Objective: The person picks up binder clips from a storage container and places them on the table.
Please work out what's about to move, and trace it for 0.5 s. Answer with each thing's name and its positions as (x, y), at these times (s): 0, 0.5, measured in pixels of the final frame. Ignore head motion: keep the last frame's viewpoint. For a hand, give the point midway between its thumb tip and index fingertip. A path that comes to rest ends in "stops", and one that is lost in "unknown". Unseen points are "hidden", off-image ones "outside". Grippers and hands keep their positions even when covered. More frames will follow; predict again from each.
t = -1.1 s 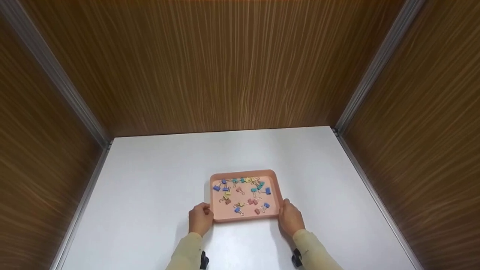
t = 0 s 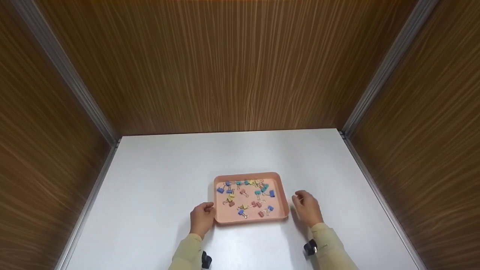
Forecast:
right hand: (298, 193) (298, 173)

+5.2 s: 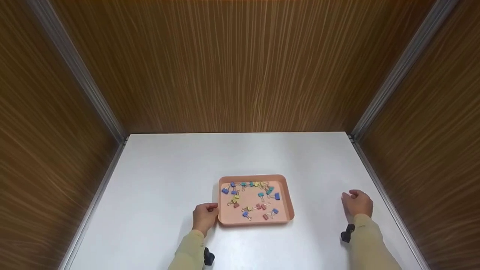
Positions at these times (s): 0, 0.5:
right hand: (349, 190) (320, 172)

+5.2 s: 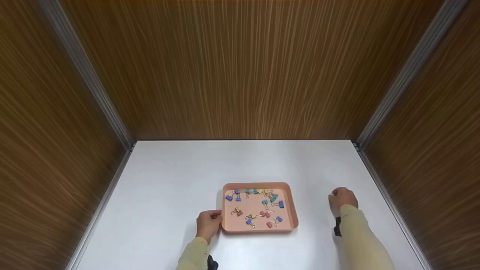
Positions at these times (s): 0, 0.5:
right hand: (336, 193) (326, 184)

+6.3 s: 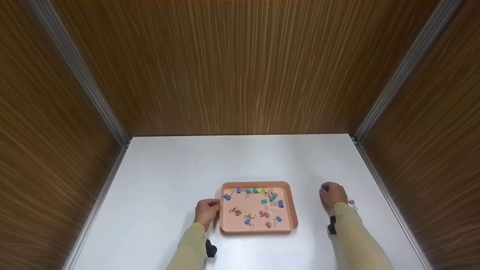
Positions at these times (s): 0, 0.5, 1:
right hand: (324, 187) (325, 187) (311, 175)

